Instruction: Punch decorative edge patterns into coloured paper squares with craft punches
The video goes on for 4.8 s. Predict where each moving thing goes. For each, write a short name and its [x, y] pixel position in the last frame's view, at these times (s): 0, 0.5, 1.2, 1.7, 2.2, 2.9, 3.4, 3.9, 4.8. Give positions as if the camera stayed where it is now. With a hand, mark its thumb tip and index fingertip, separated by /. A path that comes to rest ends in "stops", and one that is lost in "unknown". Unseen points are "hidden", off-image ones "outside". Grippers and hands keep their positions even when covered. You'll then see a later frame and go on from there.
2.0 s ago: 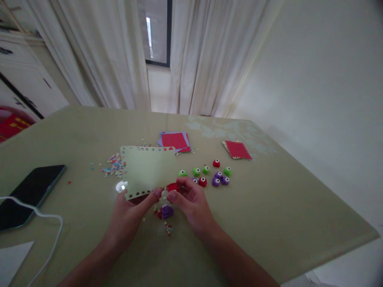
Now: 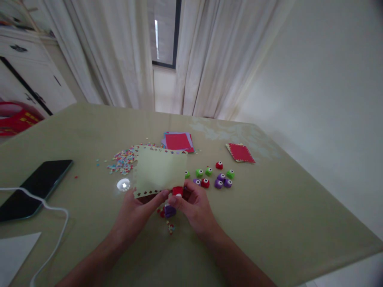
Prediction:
light green paper square: [160, 170] [161, 170] [156, 167] [136, 158] [101, 147] [137, 157] [151, 169] [155, 173] [165, 169]
red craft punch: [178, 192] [178, 193] [177, 192] [180, 205] [177, 210] stops
purple craft punch: hidden hidden hidden hidden hidden [177, 185] [184, 188] stops
left hand: [170, 189]/[168, 184] [171, 189]/[168, 185] [167, 186]/[165, 183] [151, 174]/[148, 178] [127, 161]/[125, 164] [149, 173]/[147, 172] [165, 186]/[165, 189] [169, 190]/[168, 193] [173, 192]/[172, 191]
right hand: [167, 198]/[171, 191] [167, 199]/[172, 191] [166, 201]/[174, 187] [175, 209]/[173, 200] [162, 185]/[162, 184] [168, 187]/[168, 174] [179, 191]/[181, 180] [178, 195]/[182, 178] [177, 199]/[181, 194]

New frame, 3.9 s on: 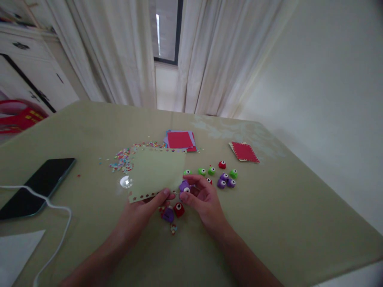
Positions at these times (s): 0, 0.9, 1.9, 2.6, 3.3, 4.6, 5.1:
light green paper square: [157, 172] [167, 169] [160, 195] [156, 160] [125, 179] [101, 229] [104, 229]
purple craft punch: [184, 187] [184, 192] [186, 196] [206, 188] [217, 203] stops
purple craft punch: [168, 214] [168, 214] [168, 214] [168, 214] [168, 214] [188, 166] [191, 169]
left hand: [171, 190]/[170, 192] [176, 193]/[174, 192] [177, 194]/[177, 195] [165, 181]/[163, 181] [144, 203]/[143, 203] [120, 244]/[122, 256] [122, 246]/[124, 253]
right hand: [180, 195]/[184, 179] [180, 200]/[183, 194] [179, 199]/[186, 204] [203, 194]/[200, 186] [213, 210]/[209, 197] [187, 166]/[185, 161] [173, 209]/[172, 197]

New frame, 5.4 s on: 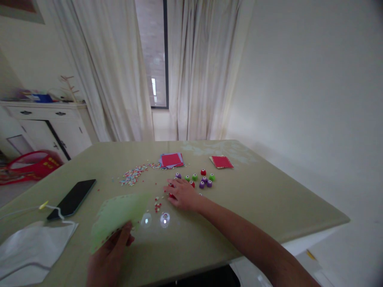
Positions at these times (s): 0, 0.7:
right hand: [169, 197]/[165, 190] [172, 180]/[169, 173]

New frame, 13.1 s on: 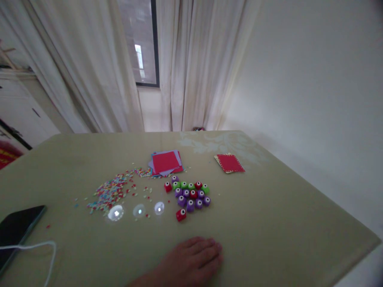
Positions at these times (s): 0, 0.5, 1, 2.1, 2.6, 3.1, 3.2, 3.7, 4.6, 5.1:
light green paper square: hidden hidden hidden [139, 205] [137, 206] [133, 206] [134, 206] [137, 208] [144, 218] [147, 218]
red craft punch: [181, 214] [181, 214] [181, 214] [181, 214] [181, 214] [181, 214] [179, 220] [167, 244] [170, 228] [169, 230]
left hand: [215, 279]/[221, 261] [144, 232]/[155, 218] [151, 229]/[157, 213] [143, 221]/[143, 237] [137, 223]/[142, 237] [136, 219]/[139, 239] [138, 219]/[140, 241] [139, 221]/[142, 249] [149, 234]/[150, 253] [150, 234]/[152, 253]

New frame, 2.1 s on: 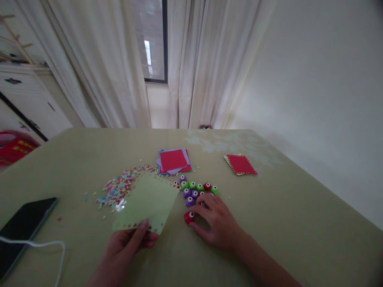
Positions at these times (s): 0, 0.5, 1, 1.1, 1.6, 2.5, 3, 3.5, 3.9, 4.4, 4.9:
light green paper square: [147, 204] [145, 205] [142, 204] [142, 205] [145, 207] [152, 218] [156, 218] [159, 221] [161, 223] stops
red craft punch: [189, 217] [189, 217] [189, 217] [188, 223] [178, 250] [179, 232] [179, 235] [180, 231] [179, 238] stops
left hand: [151, 221]/[151, 237] [145, 222]/[149, 236] [145, 219]/[147, 239] [146, 219]/[148, 242] [147, 221]/[150, 250] [157, 236]/[158, 255] [159, 236]/[160, 256] unknown
right hand: [192, 222]/[190, 211] [200, 211]/[196, 204] [190, 228]/[187, 210] [189, 228]/[187, 216] [171, 272]/[167, 252] [178, 239]/[180, 218] [173, 244]/[174, 241] [177, 237]/[178, 234] [172, 245]/[176, 247] [173, 243]/[176, 250] [172, 243]/[178, 253]

